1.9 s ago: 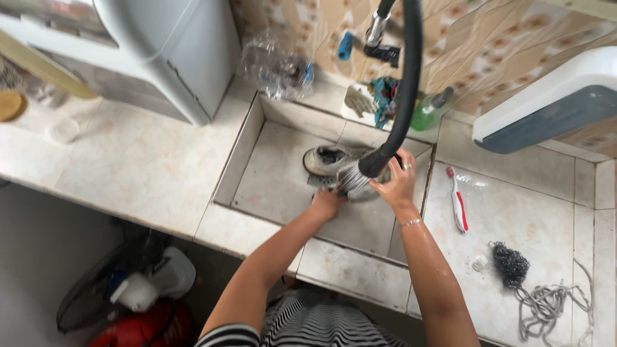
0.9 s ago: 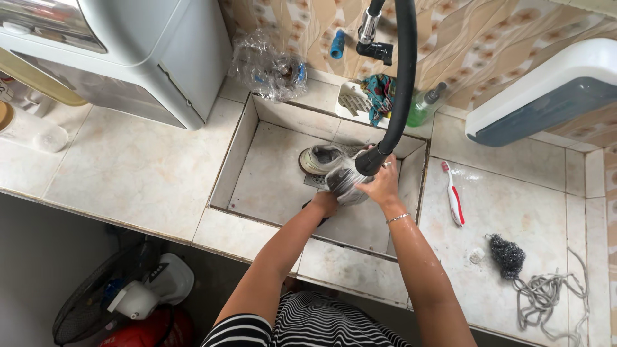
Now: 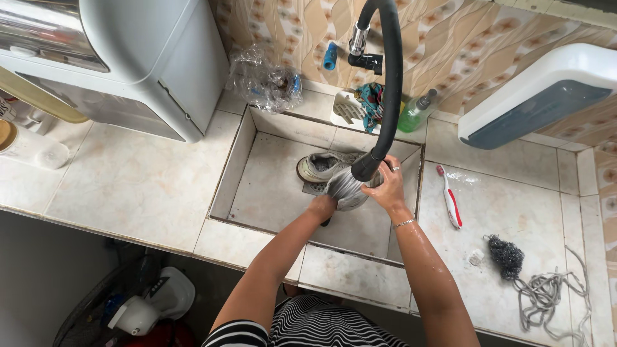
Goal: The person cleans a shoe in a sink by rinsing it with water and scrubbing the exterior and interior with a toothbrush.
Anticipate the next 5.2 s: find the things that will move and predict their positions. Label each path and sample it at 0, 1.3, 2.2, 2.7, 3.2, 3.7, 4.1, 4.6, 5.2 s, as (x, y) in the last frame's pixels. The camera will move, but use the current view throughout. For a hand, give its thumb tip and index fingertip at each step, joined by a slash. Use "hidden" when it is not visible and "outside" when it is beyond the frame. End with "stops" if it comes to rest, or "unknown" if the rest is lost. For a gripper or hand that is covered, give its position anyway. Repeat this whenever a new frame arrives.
left hand: (333, 205)/(333, 206) (337, 216)/(332, 212) (335, 198)/(334, 196) (340, 219)/(332, 212) (334, 206)/(332, 203) (340, 204)/(339, 202) (343, 211)/(342, 208) (352, 214)/(348, 197) (339, 207)/(343, 199)
right hand: (364, 185)/(371, 164) (369, 176)/(379, 159) (366, 182)/(375, 164) (372, 178)/(380, 160) (364, 176)/(370, 155) (360, 189)/(367, 164) (360, 187)/(366, 160) (356, 202)/(369, 163) (354, 200)/(348, 168)

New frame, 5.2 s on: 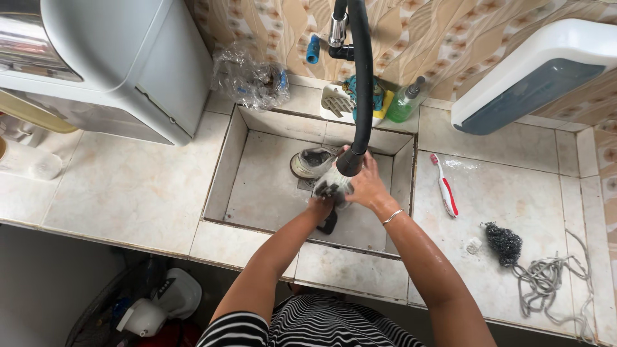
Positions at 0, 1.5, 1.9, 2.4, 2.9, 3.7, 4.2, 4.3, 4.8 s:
white and grey sneaker: (335, 185) (360, 174) (365, 170) (362, 168) (360, 170) (355, 169) (361, 170) stops
right hand: (346, 195)/(338, 163) (364, 173)/(365, 145) (373, 169)/(372, 139) (369, 166)/(368, 135) (364, 169)/(363, 138) (360, 170)/(362, 142) (369, 168)/(372, 140) stops

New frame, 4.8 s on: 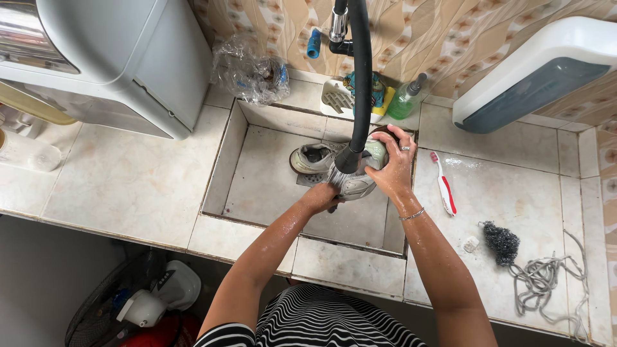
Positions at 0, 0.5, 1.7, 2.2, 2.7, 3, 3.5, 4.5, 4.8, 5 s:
white and grey sneaker: (362, 171) (356, 171) (345, 179) (325, 180) (325, 177) (334, 182) (345, 192) (339, 205) (339, 207) (340, 193)
black flexible faucet: (362, 71) (362, 71) (367, 66) (367, 64) (364, 75) (376, 88) (381, 92) stops
left hand: (343, 202)/(340, 196) (330, 199)/(327, 198) (321, 174)/(333, 166) (289, 179)/(307, 165) (286, 177)/(303, 159) (297, 180)/(314, 163) (292, 188)/(308, 174) (292, 177)/(310, 181) (297, 171)/(309, 172) (285, 173)/(309, 170)
right hand: (369, 167)/(373, 138) (362, 169)/(367, 143) (357, 51)/(352, 35) (364, 13)/(355, 23) (335, 167)/(343, 158) (345, 169)/(352, 161) (372, 225)/(390, 169) (386, 231)/(383, 183) (379, 233)/(382, 184) (371, 233)/(383, 183)

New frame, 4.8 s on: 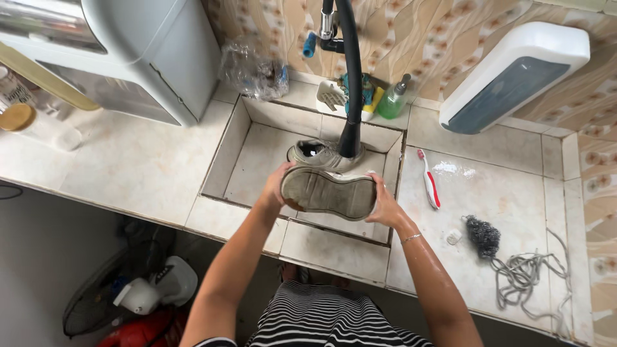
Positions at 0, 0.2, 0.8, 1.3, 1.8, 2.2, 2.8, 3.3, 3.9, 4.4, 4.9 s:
white and grey sneaker: (328, 193) (329, 180) (330, 172) (342, 167) (346, 166) (358, 162) (330, 152) (330, 144) (350, 137) (350, 140) (346, 146)
left hand: (291, 159)/(302, 161) (279, 159)/(302, 158) (300, 160)/(317, 158) (319, 166)/(325, 159) (351, 160)/(353, 162) (334, 175)/(332, 169) (352, 198)/(349, 182) (350, 186)/(346, 184) (342, 196)/(340, 188) (346, 193)/(343, 190) (353, 199)/(347, 198)
right hand: (363, 218)/(367, 171) (356, 219)/(370, 172) (343, 218)/(359, 181) (355, 212)/(365, 180) (357, 213)/(360, 188) (380, 196)/(377, 179) (352, 192)/(365, 157) (348, 189)/(368, 151) (364, 184)/(382, 151) (362, 188)/(381, 154) (357, 191)/(377, 159)

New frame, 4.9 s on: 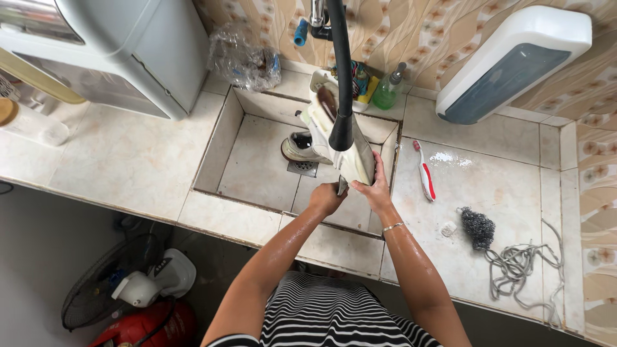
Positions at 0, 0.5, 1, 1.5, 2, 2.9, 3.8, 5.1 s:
white and grey sneaker: (341, 137) (350, 159) (359, 144) (336, 164) (369, 156) (296, 150) (314, 162) (305, 154)
left hand: (348, 191)/(342, 190) (322, 164)/(329, 162) (337, 179)/(329, 146) (335, 186)/(342, 179) (310, 160)/(308, 150) (289, 164)/(248, 145) (305, 188)/(263, 171) (306, 169)/(280, 141)
right hand: (352, 183)/(372, 150) (374, 184)/(357, 180) (385, 177)/(360, 173) (381, 189)/(369, 187) (401, 187)/(386, 182) (325, 187)/(323, 174) (307, 150)/(295, 152) (332, 150)/(331, 152)

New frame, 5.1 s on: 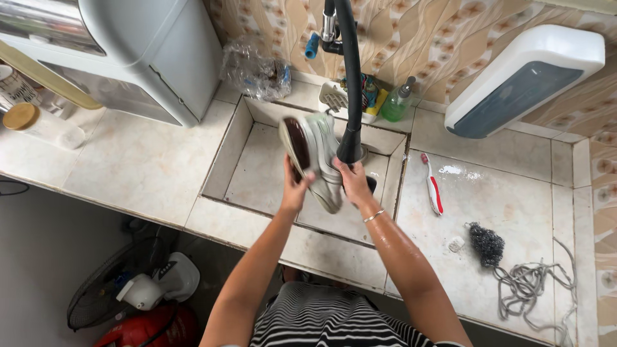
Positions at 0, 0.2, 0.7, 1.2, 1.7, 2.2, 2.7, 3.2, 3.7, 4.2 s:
white and grey sneaker: (313, 162) (312, 158) (313, 152) (315, 159) (300, 152) (303, 155) (312, 165) (285, 169) (330, 194) (430, 206)
left hand: (314, 177)/(289, 149) (298, 158)/(289, 144) (297, 150)/(305, 140) (303, 161)/(286, 141) (294, 162)/(269, 138) (299, 171)/(270, 140) (308, 184)/(281, 148) (272, 150)/(295, 155) (322, 170)/(343, 179) (416, 180)/(437, 199)
right hand: (341, 159)/(339, 161) (332, 198)/(329, 180) (325, 179)/(326, 181) (341, 178)/(332, 171) (314, 212)/(308, 185) (312, 197)/(313, 192) (303, 194)/(302, 185) (317, 198)/(318, 183) (367, 207)/(370, 201) (460, 251)/(478, 222)

